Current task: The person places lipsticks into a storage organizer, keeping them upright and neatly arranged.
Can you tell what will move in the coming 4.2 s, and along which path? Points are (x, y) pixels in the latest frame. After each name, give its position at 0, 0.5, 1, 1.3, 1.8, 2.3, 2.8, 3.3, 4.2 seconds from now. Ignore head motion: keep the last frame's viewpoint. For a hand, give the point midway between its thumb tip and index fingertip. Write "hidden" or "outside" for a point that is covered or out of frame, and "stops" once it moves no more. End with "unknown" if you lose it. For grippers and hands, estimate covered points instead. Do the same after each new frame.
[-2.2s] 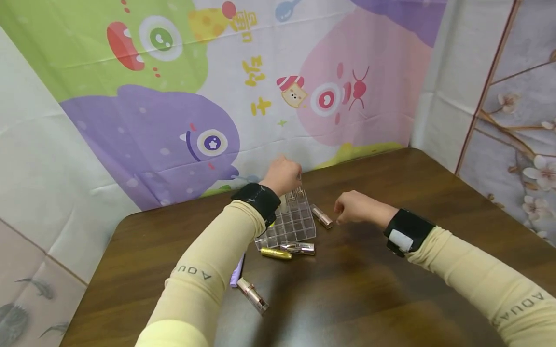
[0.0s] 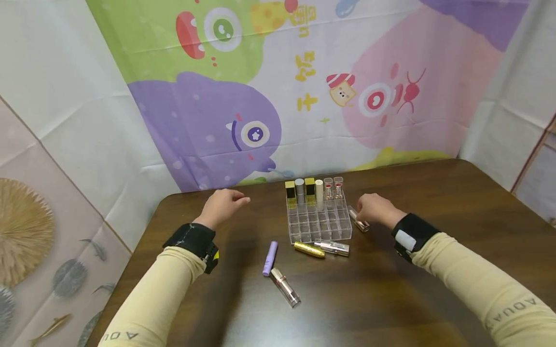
rose-gold lipstick with clear cap: (358, 220) (356, 218) (356, 217) (356, 209) (349, 201) (319, 207) (282, 219) (274, 220) (286, 203)
left hand: (247, 199) (247, 220) (252, 220) (253, 220) (258, 218) (264, 214) (269, 216) (267, 219) (284, 191)
right hand: (356, 215) (354, 221) (355, 221) (359, 217) (355, 210) (326, 210) (291, 218) (281, 220) (301, 214)

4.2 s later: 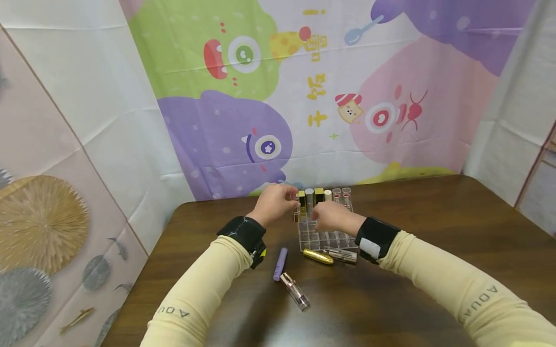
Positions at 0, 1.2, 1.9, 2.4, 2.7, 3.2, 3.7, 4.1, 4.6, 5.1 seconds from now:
silver lipstick with clear cap: (341, 254) (341, 254) (341, 254) (341, 254) (339, 256) (339, 257) (336, 235) (327, 215) (313, 218) (314, 220)
left hand: (295, 199) (300, 200) (287, 208) (269, 243) (267, 248) (265, 251) (273, 242) (287, 224) (299, 220) (300, 214)
right hand: (310, 222) (319, 224) (327, 228) (346, 248) (348, 258) (349, 257) (350, 233) (342, 215) (328, 215) (333, 215)

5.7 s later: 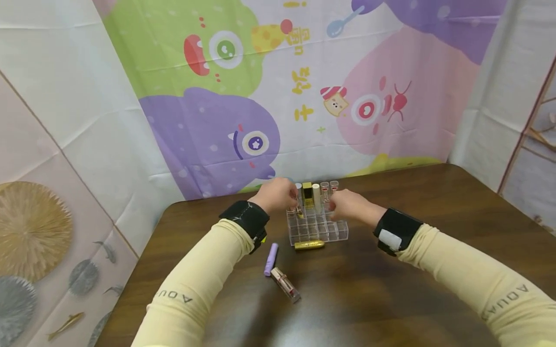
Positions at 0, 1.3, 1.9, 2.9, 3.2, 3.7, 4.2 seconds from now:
shiny gold lipstick tube: (309, 245) (309, 245) (309, 245) (306, 250) (310, 235) (322, 195) (310, 197)
left hand: (292, 202) (297, 197) (272, 198) (259, 227) stops
right hand: (328, 215) (346, 221) (320, 236) (313, 245) (317, 235) (315, 191) (305, 194)

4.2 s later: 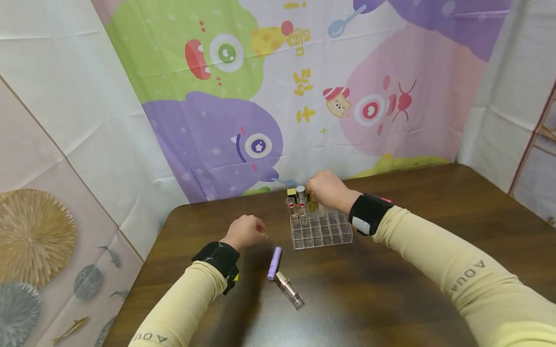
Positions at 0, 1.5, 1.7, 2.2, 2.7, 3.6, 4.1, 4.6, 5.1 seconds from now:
lavender lipstick tube: (275, 263) (275, 263) (275, 263) (272, 263) (269, 252) (281, 215) (293, 220) (313, 197) (327, 199)
left hand: (264, 231) (267, 239) (269, 246) (271, 256) (267, 247) (280, 213) (294, 216) (277, 225) (268, 237)
right hand: (308, 196) (311, 198) (314, 202) (320, 203) (319, 204) (299, 203) (295, 213) (316, 192) (320, 192)

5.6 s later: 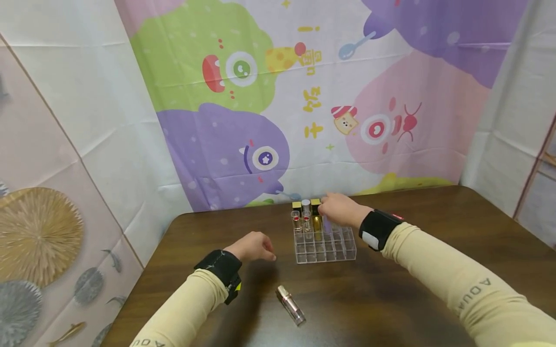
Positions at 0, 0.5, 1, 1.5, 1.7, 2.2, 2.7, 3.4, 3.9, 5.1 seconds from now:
champagne-gold lipstick with clear cap: (291, 305) (291, 305) (291, 305) (289, 304) (289, 304) (294, 302) (296, 246) (307, 205) (312, 203) (338, 219)
left hand: (271, 253) (271, 254) (272, 263) (277, 282) (279, 288) (277, 285) (276, 242) (289, 207) (294, 208) (271, 230)
right hand: (320, 214) (321, 218) (324, 212) (330, 217) (330, 219) (331, 222) (334, 223) (317, 205) (321, 199) (327, 207)

